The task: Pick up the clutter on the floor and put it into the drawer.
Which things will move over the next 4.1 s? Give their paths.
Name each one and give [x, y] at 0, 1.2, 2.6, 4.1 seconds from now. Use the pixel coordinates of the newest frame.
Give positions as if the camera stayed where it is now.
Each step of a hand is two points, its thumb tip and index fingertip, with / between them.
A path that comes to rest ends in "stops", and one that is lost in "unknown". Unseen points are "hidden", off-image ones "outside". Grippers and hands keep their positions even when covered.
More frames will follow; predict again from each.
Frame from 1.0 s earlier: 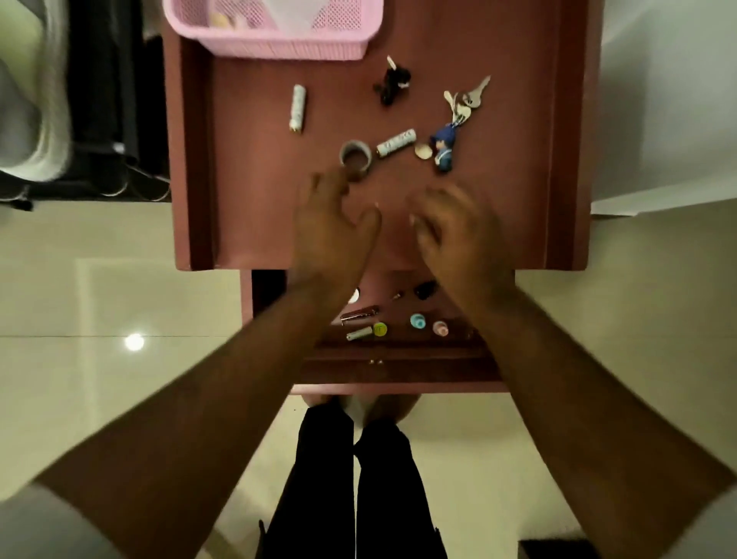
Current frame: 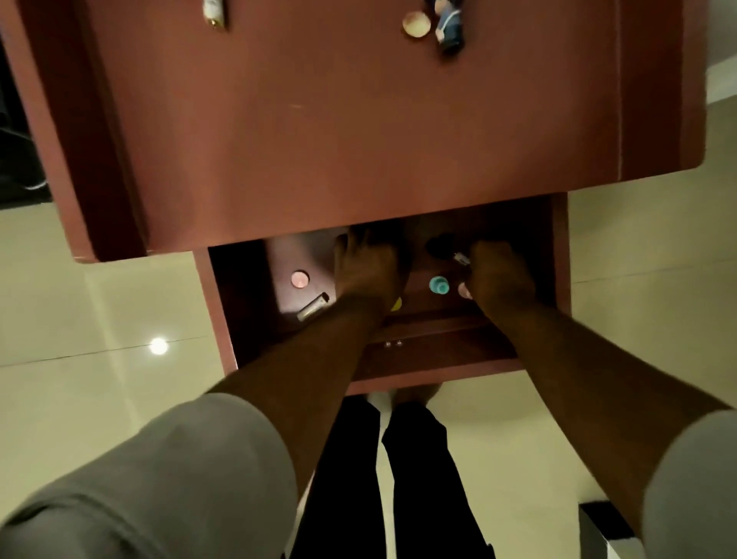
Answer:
blue figurine keychain with keys: [449, 23] [503, 157] [497, 238] hidden
black toy figure: outside outside outside [430, 276]
left hand: [392, 265]/[381, 251] [427, 163]/[421, 166] outside [320, 283]/[317, 275]
right hand: [466, 277]/[472, 255] [483, 185]/[524, 108] outside [435, 280]/[419, 267]

